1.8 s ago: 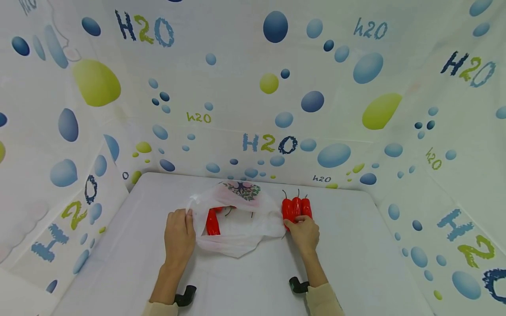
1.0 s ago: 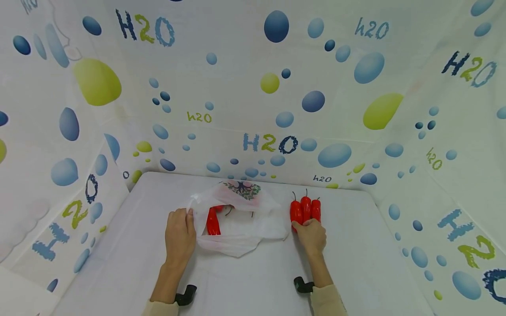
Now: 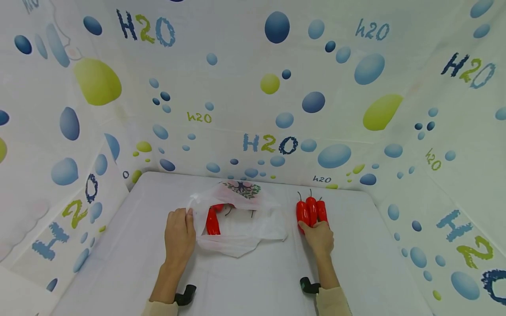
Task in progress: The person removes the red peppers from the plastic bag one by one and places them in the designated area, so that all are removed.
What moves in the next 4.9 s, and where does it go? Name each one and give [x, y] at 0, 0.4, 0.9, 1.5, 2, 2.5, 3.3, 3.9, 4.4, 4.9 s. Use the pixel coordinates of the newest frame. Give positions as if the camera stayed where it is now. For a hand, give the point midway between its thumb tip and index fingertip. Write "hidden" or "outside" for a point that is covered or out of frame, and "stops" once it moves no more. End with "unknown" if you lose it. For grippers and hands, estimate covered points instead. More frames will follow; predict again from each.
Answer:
right hand: [300, 226] [298, 218] [283, 210] [256, 215] [241, 222] [229, 227] [214, 230] [211, 230] [210, 232] [211, 235]

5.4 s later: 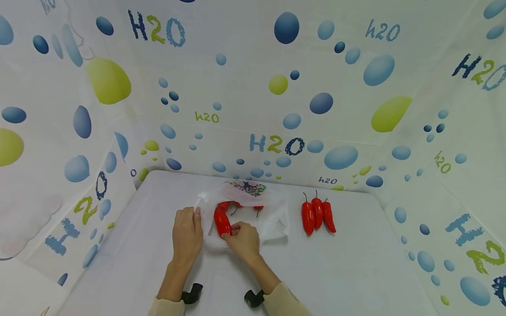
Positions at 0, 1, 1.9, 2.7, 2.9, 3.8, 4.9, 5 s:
red pepper: [222, 222] [232, 220] [242, 216] [250, 215] [253, 214] [264, 211] [279, 210] [281, 210]
right hand: [220, 232] [229, 226] [239, 223] [247, 222] [249, 221] [260, 218] [275, 217] [277, 217]

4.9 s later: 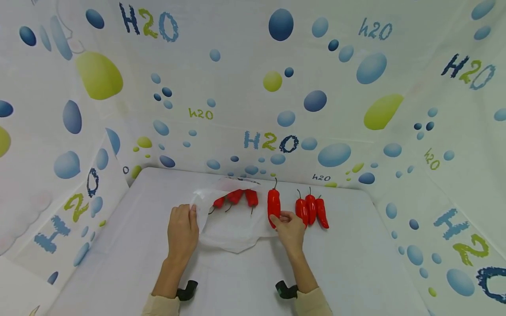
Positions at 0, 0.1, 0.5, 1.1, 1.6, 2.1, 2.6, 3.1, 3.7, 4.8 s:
red pepper: [274, 207] [275, 207] [281, 208] [290, 208] [293, 211] [295, 213] [292, 215] stops
right hand: [269, 214] [271, 214] [276, 215] [285, 215] [288, 219] [290, 222] [290, 226] [291, 223] [277, 215] [250, 207]

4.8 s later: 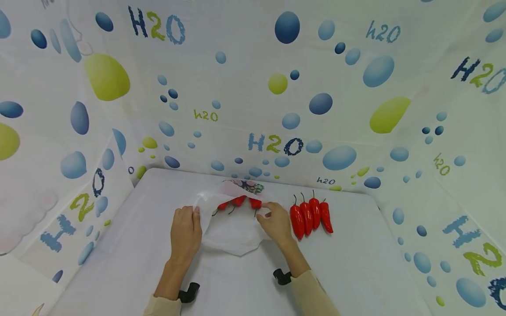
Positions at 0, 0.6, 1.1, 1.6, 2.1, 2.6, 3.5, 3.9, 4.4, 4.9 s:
red pepper: [255, 203] [256, 204] [257, 204] [260, 204] [260, 202] [263, 200] [269, 201] [273, 201] [279, 202] [286, 204]
right hand: [254, 210] [251, 205] [251, 204] [252, 206] [255, 205] [259, 205] [267, 209] [272, 210] [278, 212] [286, 215]

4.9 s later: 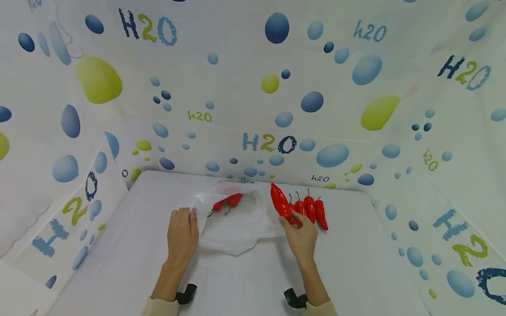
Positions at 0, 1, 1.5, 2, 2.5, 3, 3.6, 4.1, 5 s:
red pepper: [281, 203] [305, 222] [315, 230] [321, 234] [324, 241] [324, 244] stops
right hand: [281, 214] [303, 232] [313, 240] [319, 246] [322, 254] [323, 257] [324, 255] [322, 246] [266, 220]

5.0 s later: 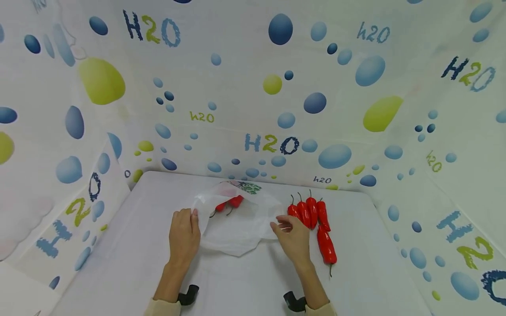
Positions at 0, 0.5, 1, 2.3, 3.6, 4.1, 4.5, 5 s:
right hand: [268, 221] [249, 214] [240, 206] [232, 203] [236, 205] [237, 205] [238, 204] [241, 208]

